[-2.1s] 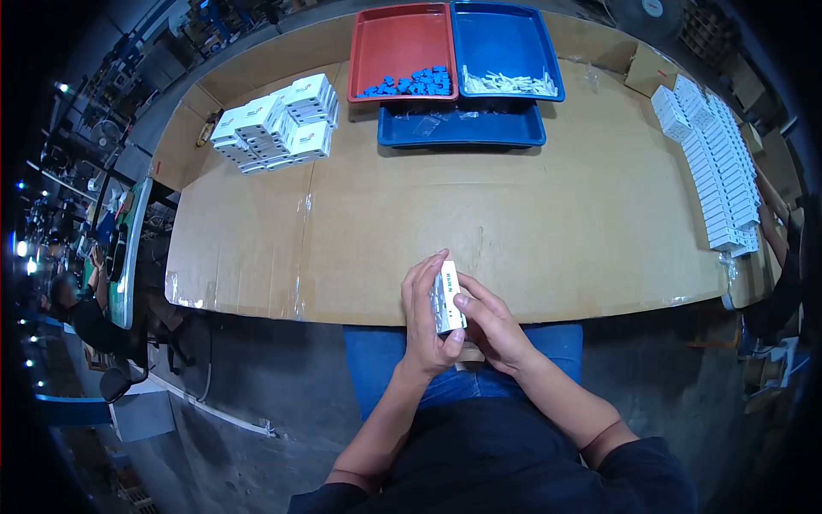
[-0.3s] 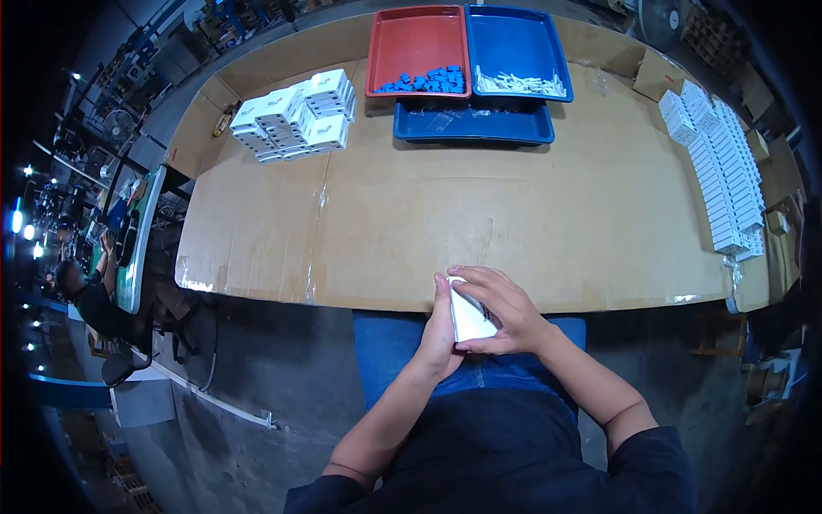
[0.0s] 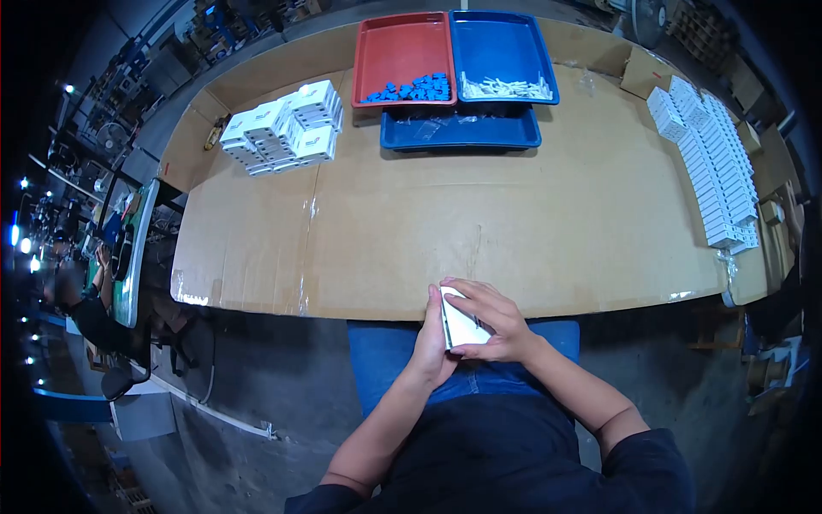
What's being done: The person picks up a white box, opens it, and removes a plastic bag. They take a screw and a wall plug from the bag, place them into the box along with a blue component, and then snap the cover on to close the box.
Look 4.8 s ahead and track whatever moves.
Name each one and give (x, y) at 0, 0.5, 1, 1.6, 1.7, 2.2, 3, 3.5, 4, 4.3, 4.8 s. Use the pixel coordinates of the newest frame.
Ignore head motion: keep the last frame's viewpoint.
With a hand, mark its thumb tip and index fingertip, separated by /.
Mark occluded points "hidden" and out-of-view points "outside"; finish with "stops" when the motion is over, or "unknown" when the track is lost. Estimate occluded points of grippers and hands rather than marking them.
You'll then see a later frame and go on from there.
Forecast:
white plastic box base: (446, 321) (434, 271) (443, 242) (436, 223) stops
white square box cover: (465, 323) (498, 245) (496, 242) (490, 216) stops
small clear plastic bag: hidden hidden hidden hidden hidden (437, 121) (448, 175) (456, 241) (446, 252) (452, 251) (451, 265)
left hand: (426, 288)/(470, 287) (409, 265)/(419, 241) (447, 269)/(448, 251) (437, 246)/(436, 231) (437, 245)/(435, 232) (438, 245)/(437, 232) (444, 229)/(441, 209) (429, 236)/(447, 226) (425, 243)/(438, 237) (467, 266)/(444, 219) (473, 278)/(454, 237)
right hand: (454, 353)/(450, 299) (499, 253)/(511, 242) (490, 268)/(494, 249) (425, 137)/(442, 127) (418, 133)/(439, 126) (435, 124)/(456, 131) (470, 170)/(466, 163) (471, 234)/(464, 233) (458, 249)/(450, 255) (473, 250)/(459, 259) (468, 260)/(455, 270)

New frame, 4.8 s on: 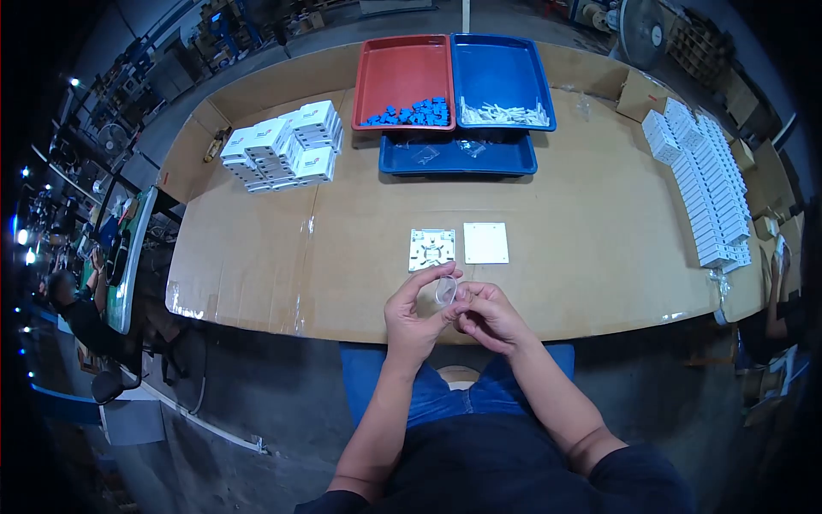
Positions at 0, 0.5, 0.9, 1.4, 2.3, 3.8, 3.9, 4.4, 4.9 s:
small clear plastic bag: (447, 293) (456, 307) (460, 326) (473, 341) (474, 305) (473, 298) (474, 297) (476, 285) (485, 289)
small metal screw: hidden hidden hidden hidden hidden (512, 97) (513, 90) (527, 128) (499, 267)
left hand: (467, 306)/(450, 266) (479, 315)/(476, 289) (463, 298)/(481, 301) (475, 311)/(492, 321) (465, 280)/(495, 290) (460, 279)/(493, 287) (461, 279)/(493, 287) (458, 271)/(489, 270) (469, 273)/(498, 279)
right hand: (464, 288)/(450, 298) (484, 288)/(470, 297) (479, 292)/(454, 299) (462, 319)/(461, 335) (537, 128)/(529, 128) (514, 102)/(511, 100) (517, 89)/(514, 91) (532, 136)/(525, 132) (503, 271)/(500, 265)

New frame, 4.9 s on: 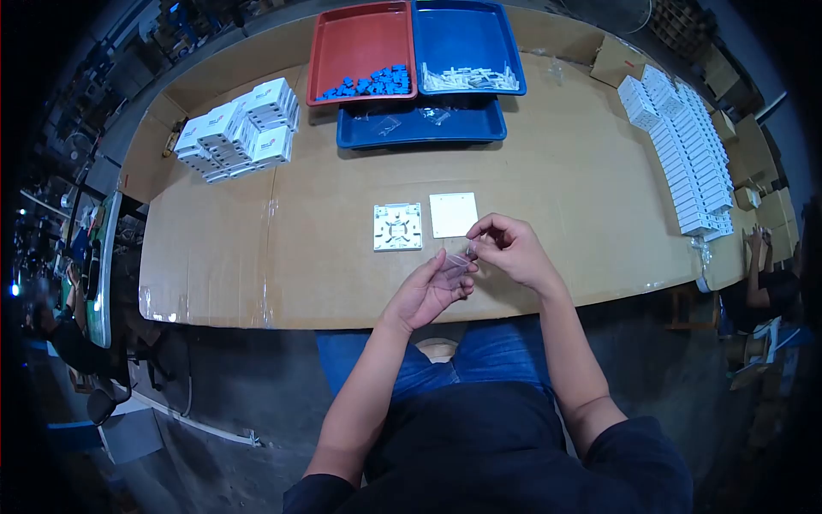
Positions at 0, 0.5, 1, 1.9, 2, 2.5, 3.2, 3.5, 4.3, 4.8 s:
small clear plastic bag: (456, 265) (454, 272) (449, 282) (463, 287) (463, 279) (482, 224) (475, 227) (483, 230) (462, 271) (451, 270)
small metal screw: (469, 242) (450, 256) hidden hidden hidden hidden hidden hidden hidden hidden
left hand: (437, 250)/(469, 254) (439, 252)/(466, 259) (441, 262)/(466, 261) (450, 258)/(478, 255) (448, 248)/(477, 248) (473, 239)/(491, 239) (459, 238)/(461, 237) (469, 247)/(465, 240) (443, 247)/(469, 251) (441, 257)/(466, 257)
right hand: (474, 245)/(470, 240) (461, 258)/(453, 259) (450, 269)/(449, 272) (460, 277)/(457, 279) (461, 270)/(462, 277) (485, 229)/(482, 230) (484, 233)/(474, 234) (488, 233)/(473, 238) (488, 269)/(478, 266) (482, 203)/(470, 200)

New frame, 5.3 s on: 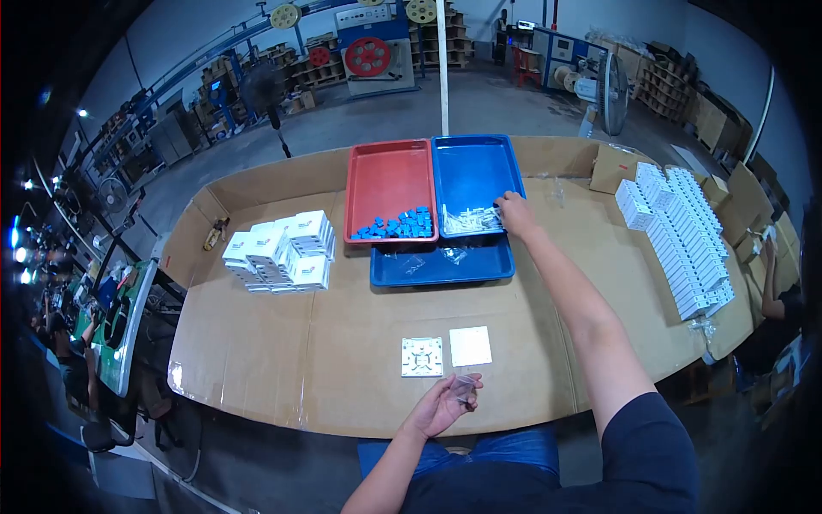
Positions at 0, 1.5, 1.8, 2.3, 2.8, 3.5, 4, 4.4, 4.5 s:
small metal screw: hidden hidden hidden hidden hidden hidden (504, 209) (482, 355) (475, 372)
right hand: (502, 207)/(497, 202) (468, 387)/(463, 381) (467, 395)/(460, 395) (456, 389)/(453, 390) (495, 250)/(491, 248) (493, 221)/(489, 220) (507, 213)/(504, 211) (489, 356)/(486, 349) (482, 371)/(479, 365)

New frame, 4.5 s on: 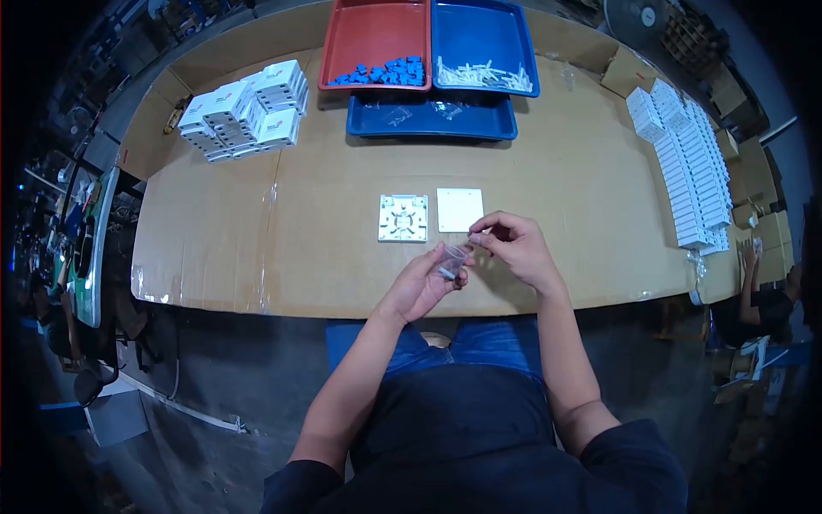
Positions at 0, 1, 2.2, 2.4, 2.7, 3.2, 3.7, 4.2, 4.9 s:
small clear plastic bag: (451, 262) (448, 268) (451, 263) (452, 263) (453, 261) (440, 244) (461, 257) (463, 275) (452, 273)
white wall plug: hidden hidden hidden hidden (467, 75) (514, 94) (490, 227) (468, 257) hidden
left hand: (436, 243)/(467, 250) (438, 246)/(462, 248) (438, 246)/(468, 249) (439, 245)/(469, 249) (438, 244)/(469, 247) (418, 227)/(457, 225) (442, 238)/(472, 235) (448, 253)/(479, 258) (440, 253)/(469, 261)
right hand: (478, 237)/(475, 230) (453, 250)/(450, 259) (476, 77)/(467, 77) (473, 81)/(467, 79) (465, 78)/(465, 76) (525, 98)/(515, 92) (497, 226)/(494, 213) (480, 263)/(471, 251) (476, 223)/(463, 220)

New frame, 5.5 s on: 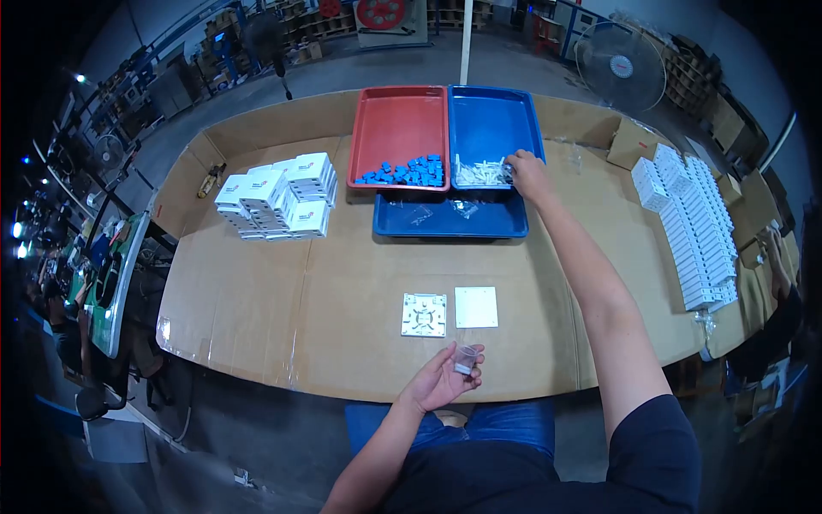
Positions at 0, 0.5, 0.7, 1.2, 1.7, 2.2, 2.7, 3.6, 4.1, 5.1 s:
small clear plastic bag: (465, 360) (466, 358) (464, 356) (458, 344) (473, 368) (472, 377) (477, 371) (467, 374) stops
thin translucent sleeve: hidden (516, 166) (527, 177) (506, 318) (487, 355) hidden hidden hidden hidden hidden
left hand: (450, 342)/(480, 347) (451, 344)/(483, 345) (451, 346)/(480, 345) (437, 334)/(469, 327) (457, 356)/(485, 353) (459, 358)/(485, 362) (473, 369)/(491, 368) (455, 369)/(457, 360) (462, 373)/(463, 364) (460, 366)/(460, 359)
right hand: (514, 168)/(509, 162) (515, 164)/(515, 161) (522, 176)/(525, 172) (516, 332)/(517, 324) (503, 355)/(499, 349) (487, 377)/(484, 370) (483, 366)/(483, 355) (474, 370)/(475, 363) stops

